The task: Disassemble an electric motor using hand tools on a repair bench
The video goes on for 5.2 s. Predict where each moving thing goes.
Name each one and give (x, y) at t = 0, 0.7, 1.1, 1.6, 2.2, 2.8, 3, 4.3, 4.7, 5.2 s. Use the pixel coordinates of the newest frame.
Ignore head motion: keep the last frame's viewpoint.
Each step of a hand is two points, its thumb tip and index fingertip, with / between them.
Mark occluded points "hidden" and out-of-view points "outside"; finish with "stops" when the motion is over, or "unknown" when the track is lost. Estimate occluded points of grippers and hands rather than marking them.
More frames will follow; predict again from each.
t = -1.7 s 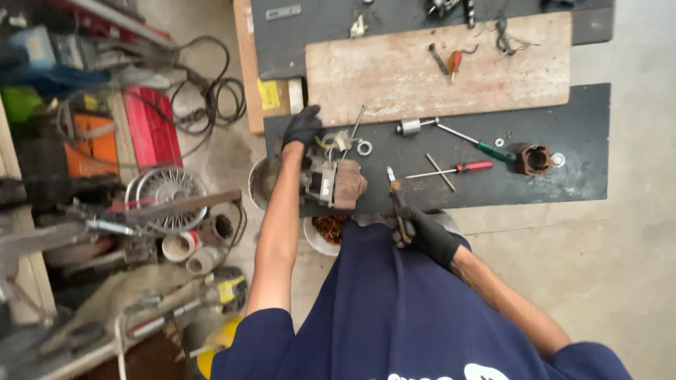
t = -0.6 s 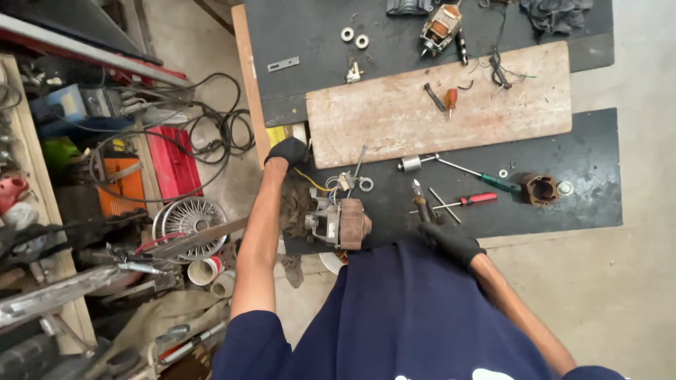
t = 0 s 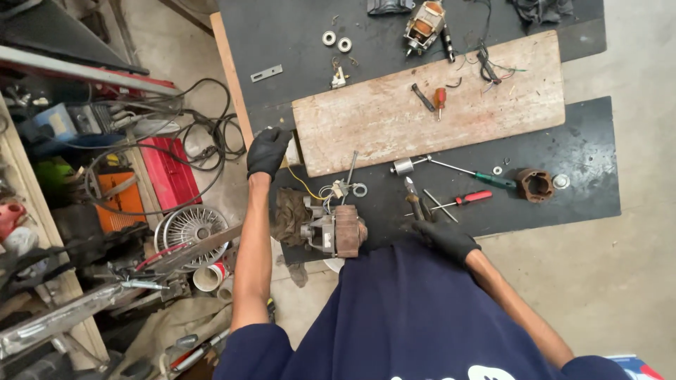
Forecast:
pliers with dark handles: (414, 201) (400, 230) (401, 222) (376, 210) stops
metal bearing ring: (360, 190) (360, 190) (360, 190) (360, 190) (360, 185) (351, 181) (345, 175) (346, 169) (347, 173) (342, 184)
left hand: (291, 132)/(284, 132) (329, 167)/(325, 161) (349, 167)/(345, 133) (317, 173)/(298, 153) (335, 181)/(332, 182) (331, 180)/(326, 176) (324, 178)/(320, 171) (314, 200)/(318, 191) (313, 191)/(309, 191) (311, 190)/(307, 199)
right hand: (416, 224)/(421, 229) (388, 243)/(397, 236) (390, 242)/(409, 236) (382, 221)/(386, 200) (352, 194)/(360, 187) (345, 193)/(349, 180) (339, 183)/(345, 172) (345, 175)/(345, 165) (348, 183)/(349, 171) (337, 194)/(337, 185)

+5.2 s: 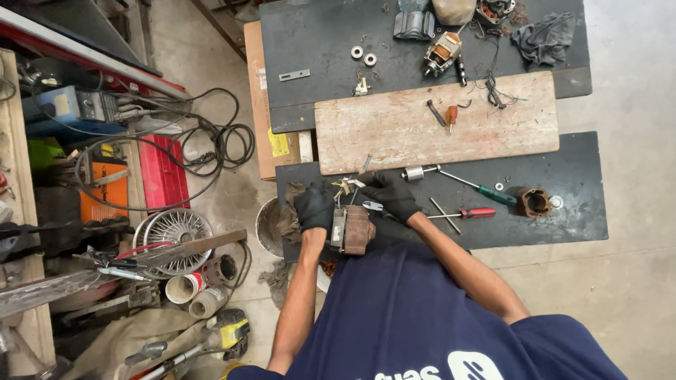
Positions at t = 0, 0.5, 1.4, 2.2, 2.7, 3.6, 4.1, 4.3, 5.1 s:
metal bearing ring: (359, 183) (351, 184) (347, 160) (336, 164) stops
long red-handled screwdriver: (464, 213) (464, 213) (464, 213) (464, 213) (468, 216) (398, 249) (362, 239) (353, 234) hidden
left hand: (330, 183)/(323, 192) (346, 182)/(330, 167) (342, 146)/(339, 137) (313, 202)/(306, 203) (318, 206)/(315, 206) (320, 220)/(318, 213) (304, 215)/(314, 214) (302, 216)/(313, 215) (297, 215)/(310, 215)
right hand: (356, 188)/(357, 180) (345, 180)/(344, 174) (354, 161)/(352, 150) (442, 224)/(444, 215) (471, 216)/(473, 209) (400, 252)/(389, 239) (376, 244)/(372, 230) (369, 235)/(373, 225) (373, 241)/(363, 230)

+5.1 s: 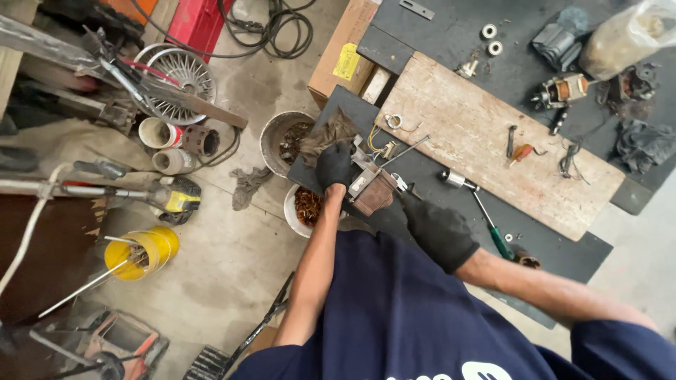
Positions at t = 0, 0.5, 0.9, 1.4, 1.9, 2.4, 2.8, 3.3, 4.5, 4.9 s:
electric motor with rusty core and wires: (369, 188) (369, 184) (366, 184) (361, 180) (391, 191) (386, 192) (386, 192) (380, 180) (373, 184) (373, 184)
long red-handled screwdriver: hidden hidden (478, 189) (487, 240) (496, 244) stops
green-handled screwdriver: (491, 225) (491, 225) (491, 225) (491, 225) (491, 225) (495, 224) (482, 245) (452, 225) (452, 215) (450, 218)
left hand: (338, 141)/(346, 149) (339, 140)/(344, 148) (339, 145)/(342, 151) (349, 138)/(343, 134) (368, 185)/(358, 178) (365, 197)/(359, 182) (368, 215)/(361, 200) (388, 197)/(394, 179) (418, 214)/(430, 197) (421, 207)/(429, 205)
right hand: (403, 211)/(400, 196) (420, 215)/(417, 198) (468, 200)/(476, 188) (482, 243)/(491, 240) (518, 274)/(527, 268) (490, 234)/(499, 223) (485, 255)/(489, 245) (454, 232)/(459, 222) (454, 217)/(460, 211) (466, 231)/(487, 220)

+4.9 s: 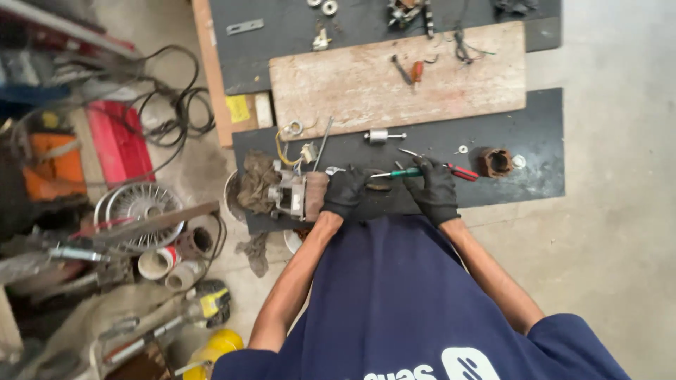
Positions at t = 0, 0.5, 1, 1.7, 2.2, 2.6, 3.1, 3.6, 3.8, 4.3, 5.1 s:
pliers with dark handles: (368, 180) (364, 182) (419, 190) (441, 181) (454, 171) (450, 176) (449, 177) (448, 178) (448, 179) (440, 184) (461, 169)
left hand: (365, 182)/(371, 175) (357, 181)/(364, 176) (358, 180)/(360, 168) (361, 183)/(362, 173) (361, 178)/(360, 175) (359, 170)/(351, 181) (364, 180)/(361, 180) (362, 181)/(362, 180) (362, 181)/(359, 182) (359, 176)/(350, 181) (363, 175)/(350, 166)
right hand: (406, 178)/(416, 157) (362, 200)/(369, 173) (419, 207)/(422, 200) (432, 216)/(436, 205) (433, 200)/(434, 193) (431, 204)/(431, 194) (431, 207)/(430, 196) (429, 205)/(427, 202) (428, 205)/(427, 203) (427, 217)/(426, 211) (443, 193)/(442, 191)

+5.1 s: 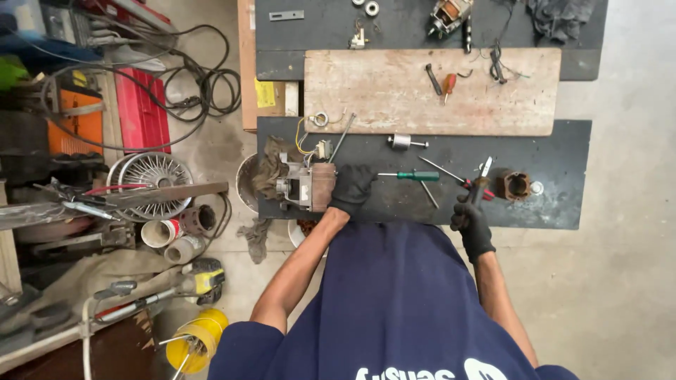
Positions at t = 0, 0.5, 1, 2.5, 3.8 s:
pliers with dark handles: (480, 184) (472, 185) (458, 178) (464, 179) (472, 170)
green-handled screwdriver: (399, 175) (399, 174) (399, 173) (391, 165) (386, 164)
left hand: (379, 176)/(368, 165) (376, 176)/(372, 172) (377, 177)/(372, 174) (365, 169)/(366, 165) (364, 168)/(359, 165)
right hand: (458, 205)/(457, 203) (450, 210)/(451, 201) (436, 203)/(434, 200) (444, 203)/(444, 201) (446, 192)/(447, 186)

